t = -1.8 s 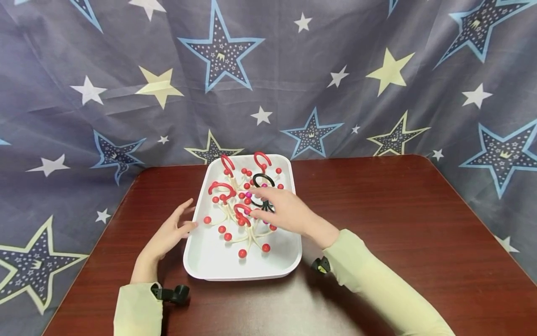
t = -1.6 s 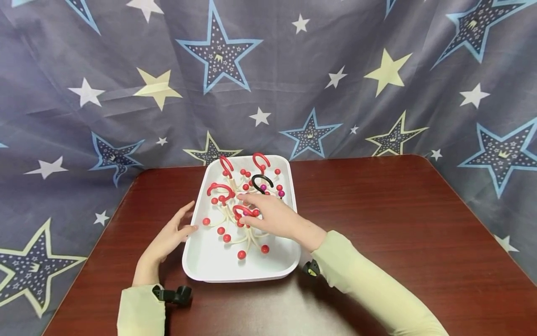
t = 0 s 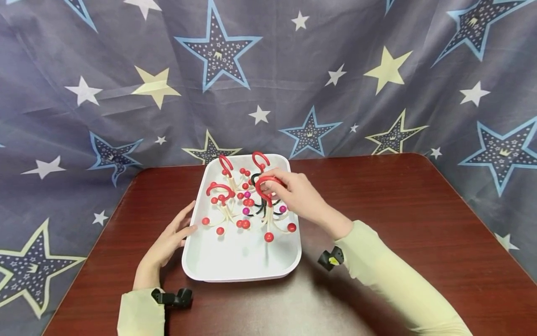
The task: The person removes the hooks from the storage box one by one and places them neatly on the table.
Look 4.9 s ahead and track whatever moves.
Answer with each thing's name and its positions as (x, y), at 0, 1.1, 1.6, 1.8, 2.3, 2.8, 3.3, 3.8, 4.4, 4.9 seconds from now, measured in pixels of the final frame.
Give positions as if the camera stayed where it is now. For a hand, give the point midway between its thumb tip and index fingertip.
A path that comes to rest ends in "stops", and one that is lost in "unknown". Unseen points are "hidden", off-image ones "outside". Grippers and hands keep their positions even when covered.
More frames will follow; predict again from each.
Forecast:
red and cream claw hook: (269, 211) (324, 175) stops
right hand: (257, 183) (317, 147) (318, 146) (319, 147) (319, 149) (319, 150) (319, 150) (310, 144) (272, 165) (253, 175)

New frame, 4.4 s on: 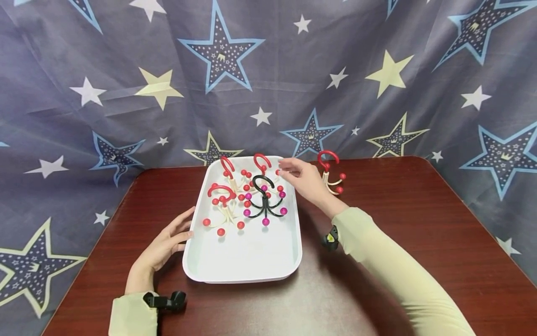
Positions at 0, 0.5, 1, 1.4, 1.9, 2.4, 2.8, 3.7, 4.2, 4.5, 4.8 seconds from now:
black claw hook with magenta tips: (265, 200) (265, 200) (266, 199) (267, 199) (268, 195) (277, 185) (300, 180) (355, 182) (367, 177) stops
right hand: (274, 167) (255, 176) (255, 176) (255, 178) (259, 172) (271, 159) (297, 151) (351, 154) (364, 150) stops

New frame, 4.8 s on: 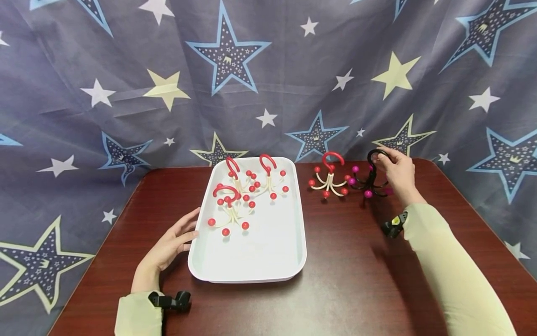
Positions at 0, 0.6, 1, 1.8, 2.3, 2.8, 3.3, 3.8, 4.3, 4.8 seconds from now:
right hand: (369, 152) (368, 154) (370, 153) (344, 139) (290, 150) (242, 165) (227, 174) (220, 187) (216, 191) (218, 186)

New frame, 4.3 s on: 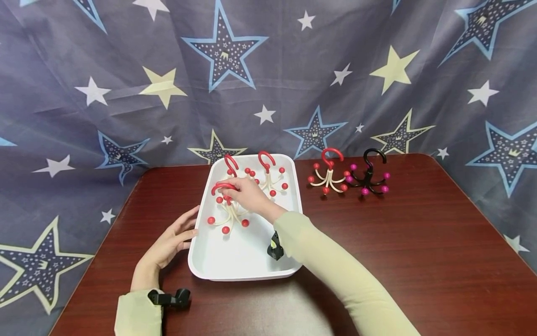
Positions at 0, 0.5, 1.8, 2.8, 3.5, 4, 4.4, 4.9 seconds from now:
red and cream claw hook: (230, 207) (234, 206) (264, 190) (321, 183) (334, 199) (331, 203) stops
right hand: (215, 189) (216, 184) (251, 162) (313, 153) (328, 173) (327, 180) (318, 170) (285, 155)

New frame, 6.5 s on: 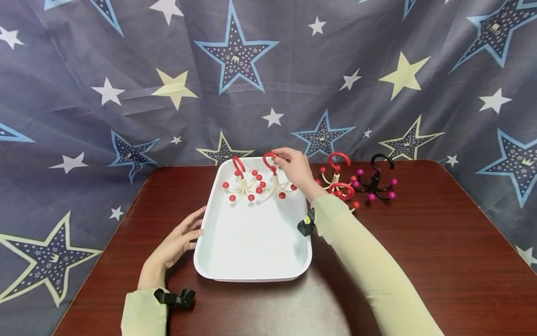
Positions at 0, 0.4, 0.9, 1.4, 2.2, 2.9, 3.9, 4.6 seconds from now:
red and cream claw hook: (276, 177) (282, 172) (292, 166) (316, 167) (358, 179) (381, 193) (382, 204) (384, 206)
right hand: (269, 155) (276, 149) (291, 137) (320, 133) (373, 143) (392, 162) (391, 179) (391, 176)

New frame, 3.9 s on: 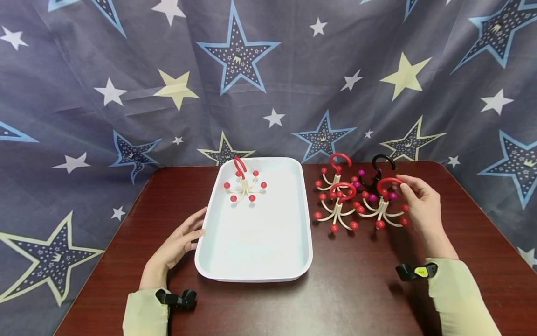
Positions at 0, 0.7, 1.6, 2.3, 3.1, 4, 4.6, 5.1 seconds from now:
red and cream claw hook: (244, 181) (244, 181) (244, 181) (244, 181) (244, 182) (249, 186) (256, 188) (268, 191)
right hand: (392, 179) (392, 176) (308, 158) (259, 157) (236, 159) (237, 161) (247, 161) (263, 162)

